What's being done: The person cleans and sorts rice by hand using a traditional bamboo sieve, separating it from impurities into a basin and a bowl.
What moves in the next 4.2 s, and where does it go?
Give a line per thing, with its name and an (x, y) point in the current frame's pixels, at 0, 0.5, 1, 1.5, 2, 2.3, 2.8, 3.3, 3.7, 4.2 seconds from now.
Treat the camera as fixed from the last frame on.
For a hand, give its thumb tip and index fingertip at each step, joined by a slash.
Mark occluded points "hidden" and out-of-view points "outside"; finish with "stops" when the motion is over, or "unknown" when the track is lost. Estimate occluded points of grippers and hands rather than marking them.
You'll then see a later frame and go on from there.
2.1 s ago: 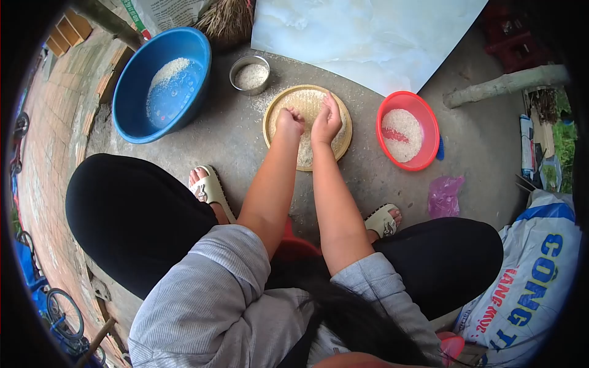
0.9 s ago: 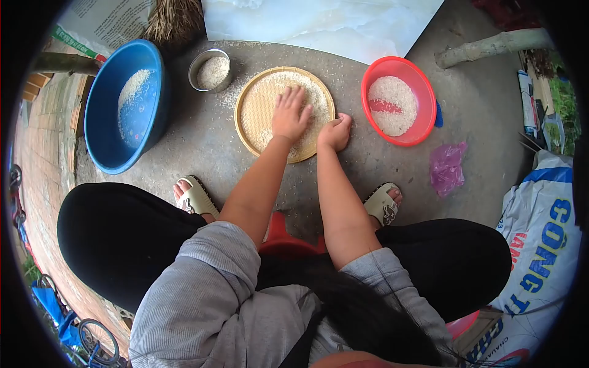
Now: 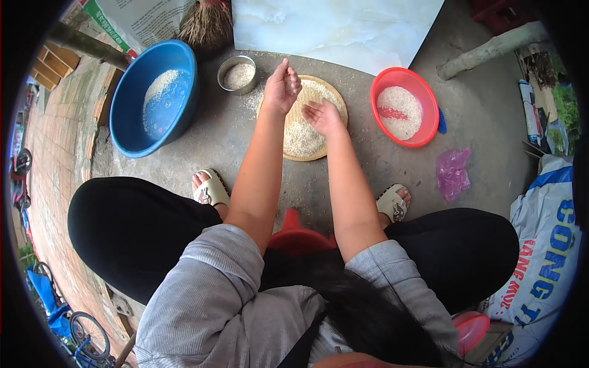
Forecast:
handful of white rice grains: (291, 87) (308, 106) (312, 107) (301, 104) (288, 113) (281, 111) (255, 87) (236, 70) (293, 135) (330, 107)
left hand: (285, 60)/(289, 73) (320, 58)/(324, 74) (325, 66)/(337, 80) (302, 88)/(313, 88) (289, 91)/(287, 99) (280, 89)/(277, 103) (247, 69)/(250, 81) (233, 59)/(235, 62) (289, 86)/(289, 85) (332, 101)/(331, 90)
right hand: (321, 100)/(309, 103) (313, 95)/(301, 95) (315, 91)/(310, 92) (307, 79)/(305, 94) (302, 94)/(305, 95) (312, 115)/(327, 102) (312, 113)/(327, 101) unknown

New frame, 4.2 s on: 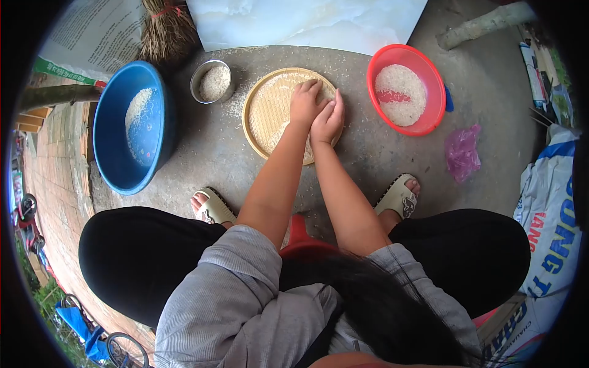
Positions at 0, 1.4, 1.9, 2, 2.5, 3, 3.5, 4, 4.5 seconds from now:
handful of white rice grains: (322, 103) (323, 129) (323, 121) (325, 122) (322, 121) (320, 127) (336, 111) (319, 121) (325, 118)
left hand: (324, 95)/(320, 82) (291, 123)/(290, 120) (301, 155)/(304, 142) (300, 149)/(300, 140) (294, 122)/(296, 113) (297, 121)/(297, 119) (318, 156)/(321, 149) (311, 116)/(313, 114) (289, 128)/(288, 124)
right hand: (333, 102)/(339, 91) (326, 116)/(316, 118) (326, 110)/(316, 110) (328, 112)/(319, 111) (324, 111)/(314, 111) (322, 117)/(314, 116) (340, 100)/(335, 100) (319, 113)/(312, 113) (329, 110)/(320, 109)

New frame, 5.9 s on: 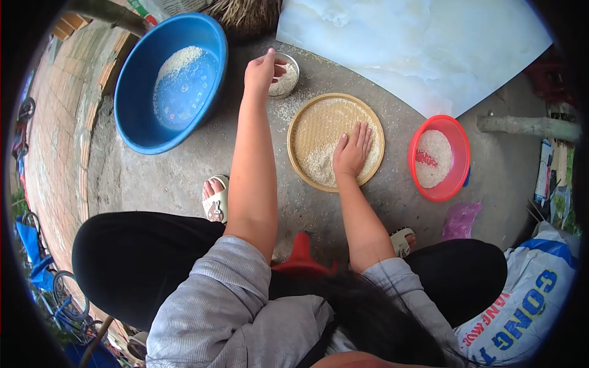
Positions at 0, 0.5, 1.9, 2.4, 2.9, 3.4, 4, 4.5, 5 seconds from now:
handful of white rice grains: (276, 74) (322, 162) (342, 158) (386, 147) (353, 148) (363, 151) (370, 146) (374, 151) (378, 154)
left hand: (273, 50)/(283, 63) (320, 97)/(319, 92) (362, 169)/(356, 162) (322, 132)/(319, 126) (342, 140)/(343, 134) (352, 141)/(353, 120) (368, 130)/(368, 112) (356, 143)/(359, 139) (344, 156)/(348, 148)
right hand: (346, 136)/(361, 123) (349, 136)/(361, 124) (358, 146)/(350, 142) (391, 125)/(381, 129) (360, 136)/(349, 137) (370, 139)/(362, 139) (379, 134)/(371, 134) (389, 139)/(377, 143) (389, 140)/(381, 141)

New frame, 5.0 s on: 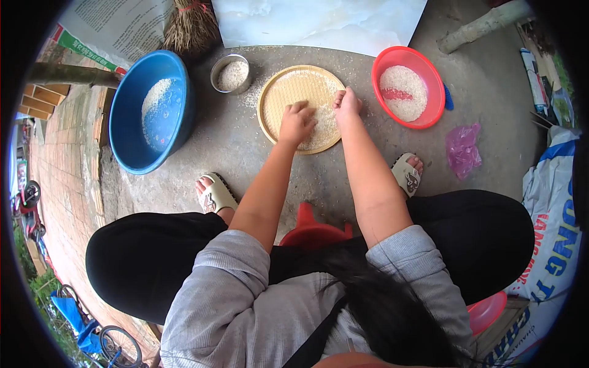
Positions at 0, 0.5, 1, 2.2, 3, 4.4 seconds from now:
handful of white rice grains: (342, 103) (331, 103) (336, 107) (278, 93) (302, 132) (318, 93)
left hand: (310, 115)/(310, 107) (321, 94)/(318, 84) (320, 116)/(320, 113) (278, 72)/(280, 86) (292, 93)/(289, 80) (311, 85)/(312, 79)
right hand: (347, 87)/(340, 91) (336, 87)/(326, 91) (341, 92)/(332, 96) (311, 101)/(317, 87) (312, 101)/(316, 87) (322, 78)/(308, 78)

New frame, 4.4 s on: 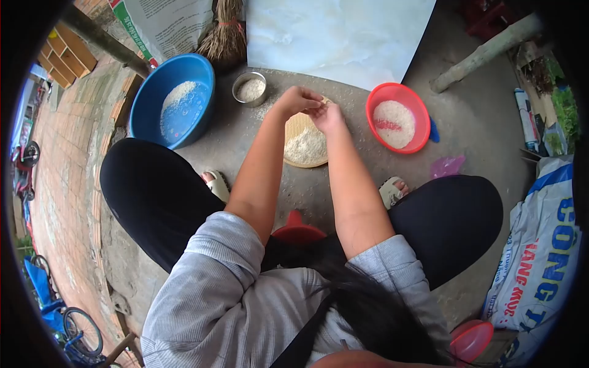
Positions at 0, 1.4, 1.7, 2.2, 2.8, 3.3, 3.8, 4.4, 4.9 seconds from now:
handful of white rice grains: (319, 110) (324, 139) (323, 135) (322, 134) (290, 127) (265, 94) (302, 147) (293, 122) (316, 140)
left hand: (315, 103)/(316, 98) (311, 136)/(312, 133) (308, 127)/(308, 117) (320, 128)/(321, 125) (288, 112)/(295, 117) (265, 77)/(271, 88) (291, 112)/(291, 103) (292, 115)/(291, 103) (288, 112)/(289, 103)
right hand: (324, 101)/(314, 100) (328, 130)/(322, 130) (328, 127)/(321, 127) (329, 125)/(322, 125) (289, 114)/(291, 119) (312, 126)/(323, 116) (317, 120)/(322, 113) (297, 117)/(295, 112) (300, 145)/(300, 144)

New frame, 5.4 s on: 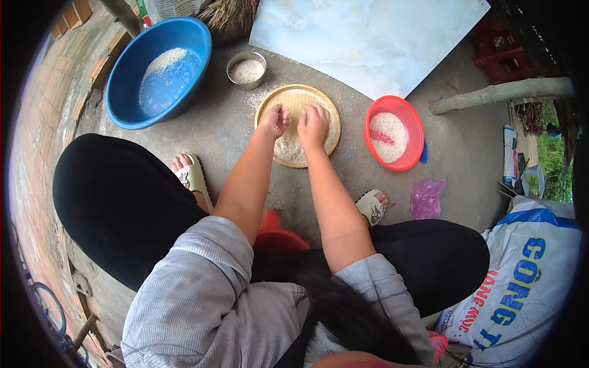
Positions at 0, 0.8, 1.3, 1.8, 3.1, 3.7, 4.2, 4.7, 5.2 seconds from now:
handful of white rice grains: (279, 121) (280, 123) (294, 121) (307, 126) (296, 145) (296, 145) (296, 145) (296, 145) (287, 133)
left hand: (280, 103)/(284, 108) (276, 106)/(287, 108) (290, 105)/(300, 108) (314, 108)/(314, 108) (286, 107)/(286, 102) (291, 114)/(290, 101) (289, 115)/(289, 102) (279, 115)/(286, 109) (289, 113)/(297, 116)
right hand: (301, 114)/(306, 105) (287, 121)/(289, 117) (309, 106)/(326, 98) (312, 115)/(304, 110) (319, 129)/(330, 120) (320, 124)/(328, 115) (319, 125)/(330, 114) (304, 142)/(310, 131) (294, 126)/(294, 123)

